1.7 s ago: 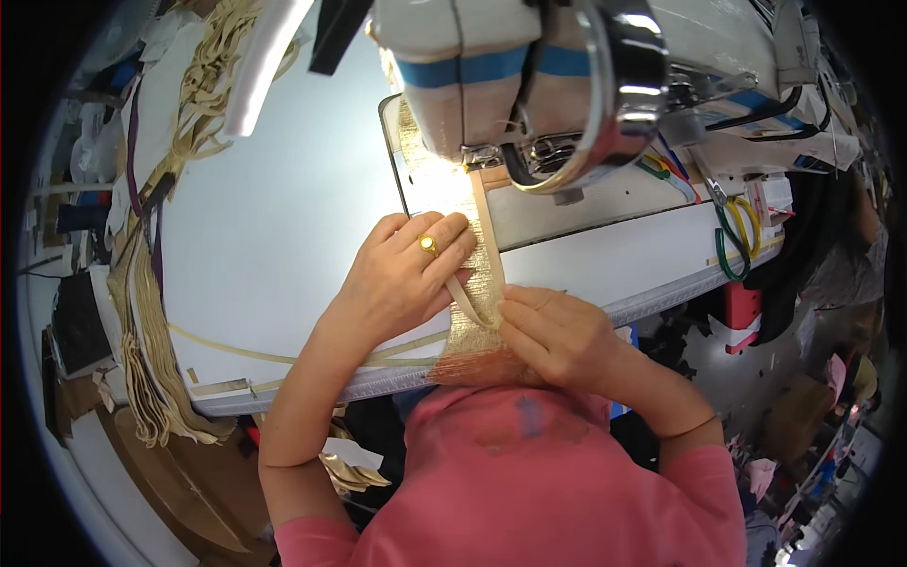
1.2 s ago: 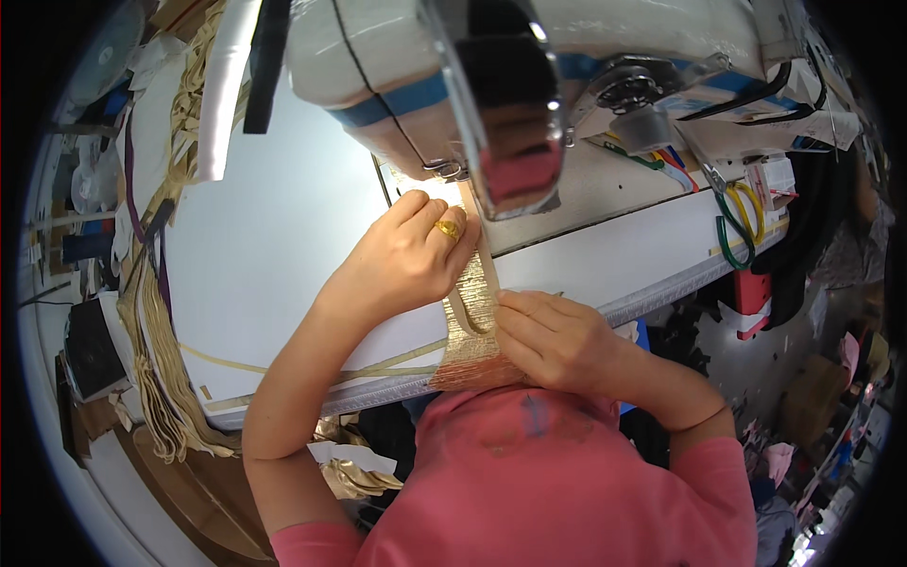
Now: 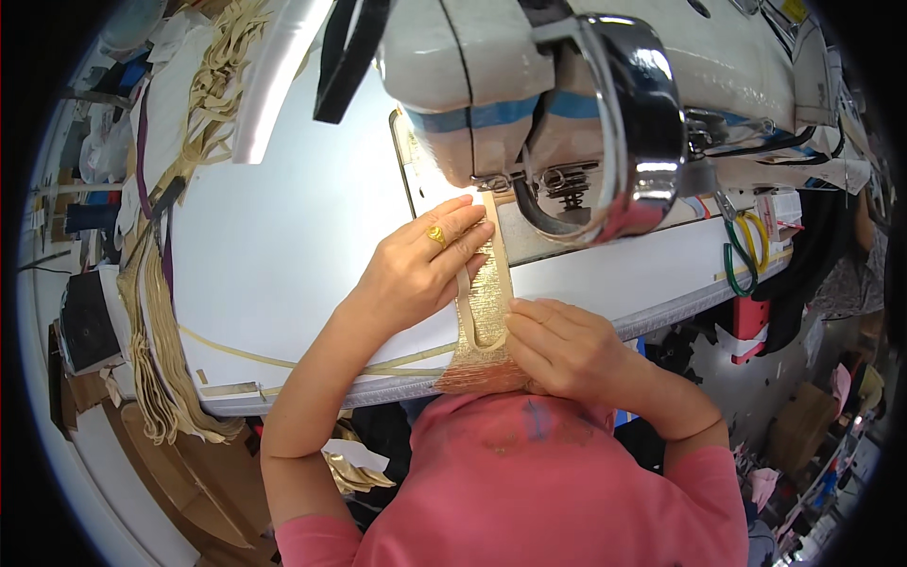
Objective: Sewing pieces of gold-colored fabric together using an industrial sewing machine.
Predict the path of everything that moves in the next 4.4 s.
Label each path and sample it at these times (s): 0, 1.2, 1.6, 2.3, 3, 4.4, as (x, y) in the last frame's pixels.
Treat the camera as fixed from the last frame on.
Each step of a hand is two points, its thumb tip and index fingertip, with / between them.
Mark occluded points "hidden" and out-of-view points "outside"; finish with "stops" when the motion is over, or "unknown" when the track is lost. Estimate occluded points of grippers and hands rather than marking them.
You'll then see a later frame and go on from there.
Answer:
gold fabric piece: (485, 291) (485, 282) (486, 277) (481, 345) (468, 350) (481, 286)
beige binding strip: (500, 262) (499, 254) (499, 245) (469, 328) (491, 255) (498, 238)
left hand: (475, 256)/(486, 225) (477, 272)/(483, 240) (473, 257)/(485, 224) (467, 264)/(477, 249) (453, 274)/(472, 249) (461, 265)/(485, 235)
right hand: (531, 355)/(515, 333) (530, 337)/(517, 316) (525, 322)/(525, 313) (517, 323)/(522, 317) (508, 324)/(502, 309) (531, 316)/(515, 295)

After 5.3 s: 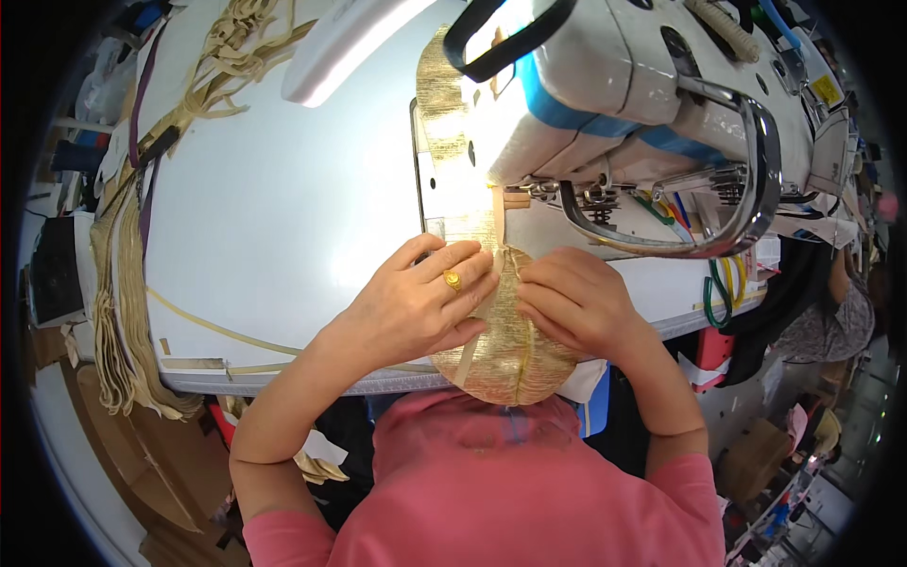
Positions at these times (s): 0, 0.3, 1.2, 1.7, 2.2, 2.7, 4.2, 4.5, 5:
gold fabric piece: (499, 291) (499, 279) (496, 281) (496, 280) (500, 283) (499, 280) (488, 277) (487, 272) (491, 264)
left hand: (471, 322)/(489, 276) (481, 319)/(493, 278) (471, 276)/(481, 265) (469, 271)/(474, 264) (471, 283)/(485, 263) (472, 280)/(481, 247) (465, 284)/(488, 235) (464, 276)/(487, 228) (469, 253)/(481, 222)
right hand: (524, 307)/(516, 286) (522, 274)/(512, 250) (518, 249)/(512, 225) (520, 244)/(512, 227) (526, 269)/(516, 253) (537, 261)/(531, 248) (510, 275)/(508, 260) (514, 270)/(511, 254) (517, 247)/(510, 230)

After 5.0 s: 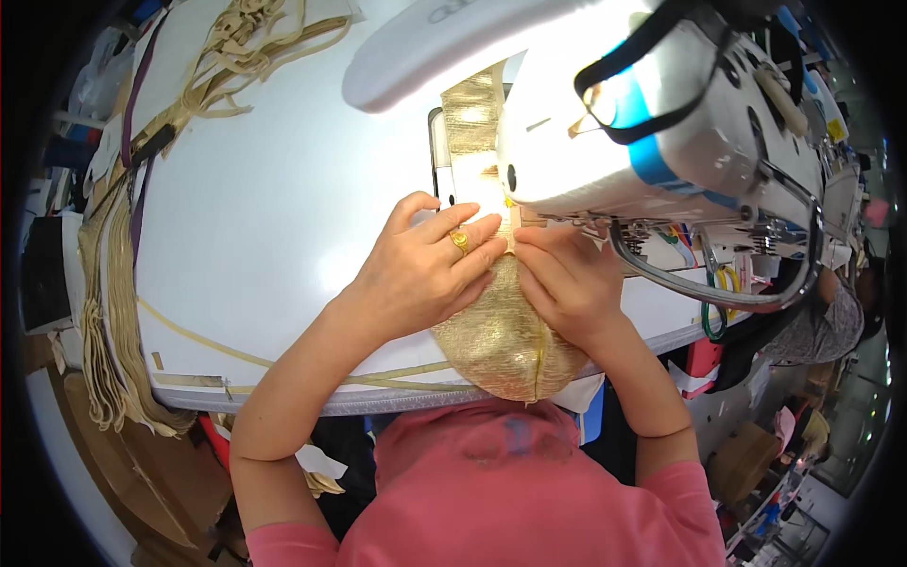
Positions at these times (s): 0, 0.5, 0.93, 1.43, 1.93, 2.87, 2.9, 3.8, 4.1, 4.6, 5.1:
left hand: (481, 270)/(496, 239) (474, 262)/(491, 251) (482, 269)/(497, 257) (482, 273)/(501, 252) (480, 275)/(501, 254) (462, 274)/(502, 248) (462, 274)/(501, 248) (463, 265)/(499, 245) (470, 263)/(501, 243) (489, 263)/(487, 253) (481, 265)/(494, 250)
right hand: (527, 264)/(522, 247) (532, 266)/(529, 253) (533, 264)/(526, 254) (532, 265)/(526, 253) (542, 279)/(528, 253) (527, 280)/(523, 249) (527, 281)/(523, 250) (529, 273)/(521, 245) (536, 263)/(528, 247) stops

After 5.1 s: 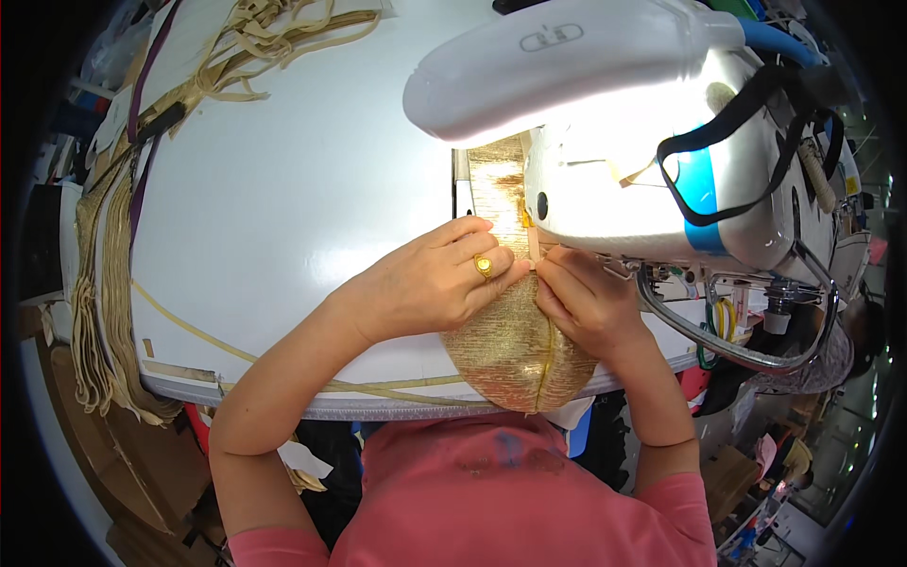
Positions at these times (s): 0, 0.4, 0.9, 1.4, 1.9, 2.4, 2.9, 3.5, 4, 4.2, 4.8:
gold fabric piece: (517, 295) (517, 295) (517, 293) (516, 293) (520, 297) (519, 298) (514, 295) (509, 285) (505, 284) (506, 280) (500, 274)
left hand: (491, 281)/(507, 268) (491, 282)/(515, 269) (490, 281)/(518, 263) (488, 280)/(524, 260) (489, 279)/(523, 260) (486, 283)/(523, 263) (481, 281)/(525, 260) (477, 262)/(524, 244) (474, 263)/(516, 244) (470, 262)/(510, 241) (471, 249)/(506, 237)
right hand: (547, 282)/(541, 268) (549, 279)/(543, 265) (547, 276)/(541, 264) (546, 279)/(540, 265) (562, 285)/(548, 254) (566, 279)/(546, 234) (567, 263)/(544, 229) (527, 233)/(497, 202) (530, 239)/(507, 211) (551, 258)/(529, 230) (536, 246)/(524, 219)

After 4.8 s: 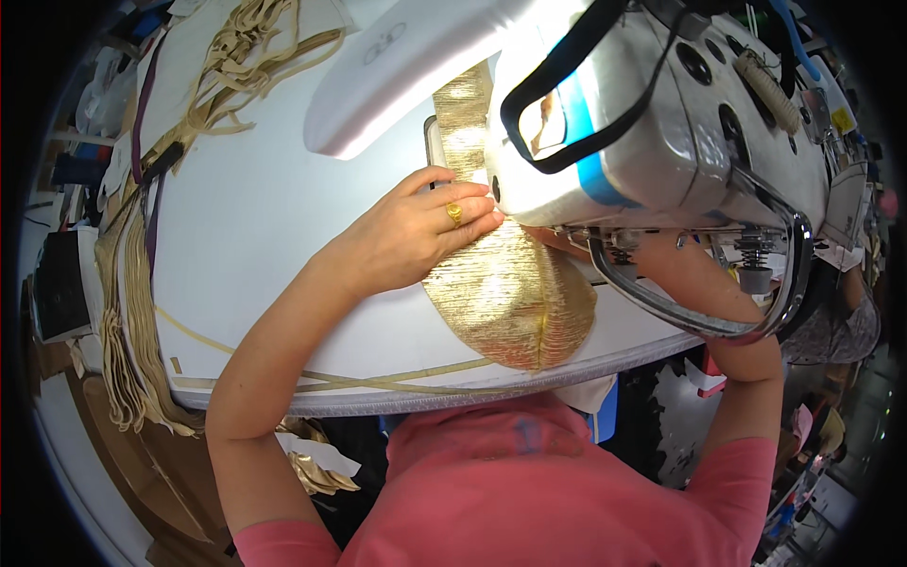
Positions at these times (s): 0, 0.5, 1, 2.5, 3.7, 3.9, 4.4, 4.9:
gold fabric piece: (500, 259) (500, 257) (499, 255) (390, 209) (442, 248) (445, 259) (424, 160) (421, 155)
left hand: (460, 237)/(493, 220) (459, 234)/(493, 214) (462, 229)/(492, 209) (480, 222)/(490, 195) (494, 199)/(482, 193) stops
right hand: (539, 227)/(523, 202) (543, 226)/(526, 201) (512, 201)/(492, 182) (512, 253)/(509, 226) (518, 256)/(510, 219) (518, 266)/(513, 226) (522, 285)/(516, 239) (724, 297)/(739, 268)

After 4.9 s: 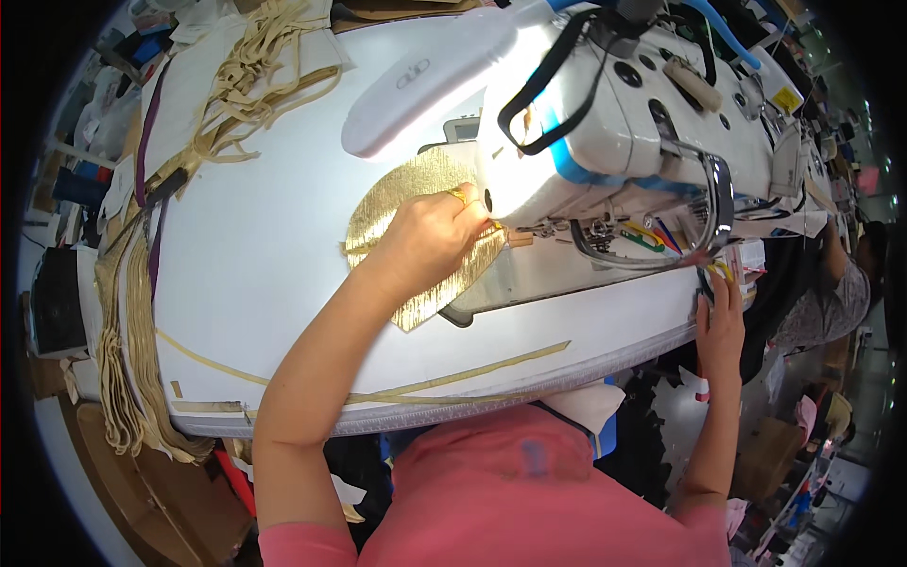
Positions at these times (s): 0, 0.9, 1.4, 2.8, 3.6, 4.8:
gold fabric piece: (418, 187) (418, 194) (416, 196) (420, 197) (428, 192) (423, 254)
green and yellow scissors: (711, 276) (689, 311) (599, 283) (594, 279) (702, 279) (711, 281)
left hand: (489, 226)/(473, 220) (473, 256)/(494, 239) (473, 261)/(498, 240) (473, 263)/(499, 239) (477, 253)/(484, 238) (454, 174)/(486, 142)
right hand: (703, 299)/(714, 270) (684, 322)/(686, 283) (594, 315)/(603, 274) (579, 301)/(603, 281) (705, 293)/(712, 260) (479, 297)/(490, 245)

